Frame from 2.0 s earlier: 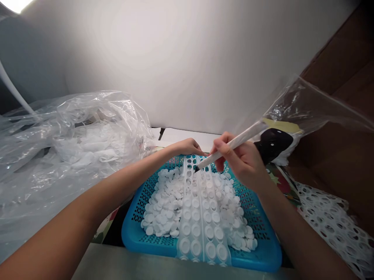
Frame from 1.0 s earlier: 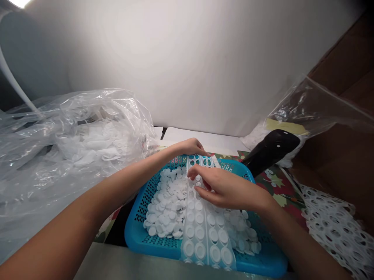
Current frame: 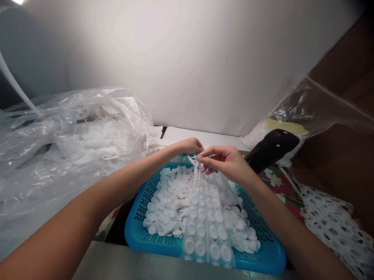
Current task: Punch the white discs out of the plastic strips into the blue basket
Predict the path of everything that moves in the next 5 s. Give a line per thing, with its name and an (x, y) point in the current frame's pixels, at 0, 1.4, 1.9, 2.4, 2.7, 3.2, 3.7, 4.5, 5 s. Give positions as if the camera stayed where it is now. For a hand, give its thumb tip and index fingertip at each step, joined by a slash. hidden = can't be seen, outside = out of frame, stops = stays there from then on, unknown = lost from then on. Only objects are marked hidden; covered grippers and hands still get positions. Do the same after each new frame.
left hand: (203, 155)/(201, 158) (201, 155)/(201, 158) (203, 155)/(202, 157) (208, 157)/(202, 157) stops
right hand: (203, 159)/(200, 161) (203, 160)/(196, 160) (202, 164)/(199, 162) (201, 210)/(196, 205) (199, 214)/(196, 204) (196, 203)/(200, 206) (205, 185)/(204, 193) (203, 186)/(197, 185) (197, 173)/(195, 177)

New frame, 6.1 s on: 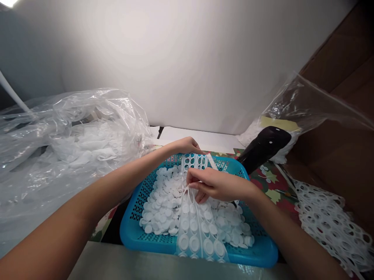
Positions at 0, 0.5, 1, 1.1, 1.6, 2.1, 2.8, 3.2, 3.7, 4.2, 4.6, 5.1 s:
right hand: (193, 185)/(194, 190) (191, 176)/(188, 174) (203, 189)/(197, 187) (203, 189)/(200, 186) (204, 184)/(203, 186) (201, 168)/(201, 171) (206, 188)/(203, 182) (208, 182)/(206, 184) (203, 167)/(203, 170) (204, 197)/(202, 188) (201, 184)/(204, 187) (201, 176)/(202, 175)

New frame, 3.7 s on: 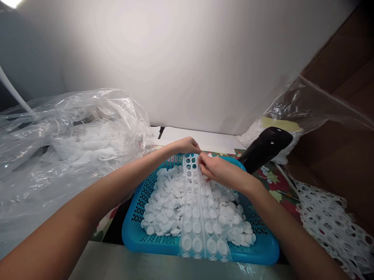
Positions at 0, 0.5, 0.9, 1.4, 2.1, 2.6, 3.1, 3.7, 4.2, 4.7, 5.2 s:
right hand: (204, 168)/(204, 170) (206, 198)/(203, 188) (203, 184)/(206, 187) (203, 176)/(203, 175) (208, 191)/(208, 192) (208, 185)/(207, 190) (207, 201)/(208, 196) (210, 192)/(207, 195) (208, 184)/(207, 189) (203, 177)/(203, 178) (202, 176)/(198, 173)

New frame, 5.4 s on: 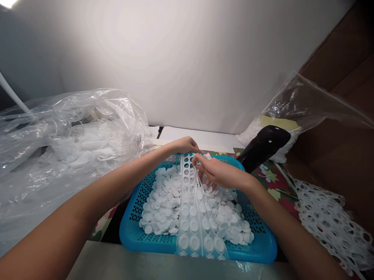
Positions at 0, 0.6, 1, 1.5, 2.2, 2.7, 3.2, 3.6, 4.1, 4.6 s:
white pen-like tool with black tip: (211, 161) (211, 161) (224, 172) (223, 154) (219, 157) (206, 174) (237, 134) (220, 185) (220, 190) hidden
right hand: (199, 171)/(195, 171) (223, 173)/(231, 175) (220, 171)/(231, 177) (215, 165)/(213, 168) (213, 168)/(211, 172) (202, 181)/(203, 186) (227, 139)/(228, 153) (216, 178)/(221, 179) (213, 188)/(217, 194) unknown

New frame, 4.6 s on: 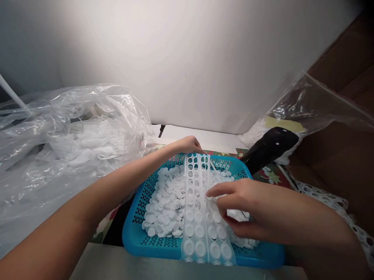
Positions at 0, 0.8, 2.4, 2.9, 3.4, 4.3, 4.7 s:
perforated plastic strip with white discs: (205, 208) (205, 208) (206, 203) (206, 203) (206, 203) (209, 200) (209, 201)
blue plastic basket: (203, 212) (203, 212) (203, 206) (203, 206) (203, 206) (205, 203) (206, 203)

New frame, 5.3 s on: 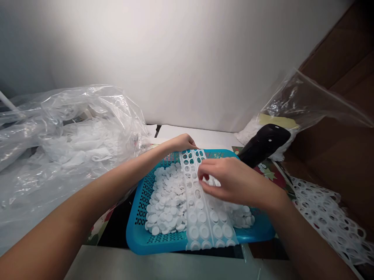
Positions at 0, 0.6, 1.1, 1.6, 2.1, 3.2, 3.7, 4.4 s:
right hand: (208, 180)/(209, 183) (209, 180)/(212, 186) (216, 177)/(212, 177) (217, 193)/(223, 201) (225, 191)/(220, 187) (218, 160)/(215, 158) (223, 223)/(222, 221) (227, 184)/(232, 192)

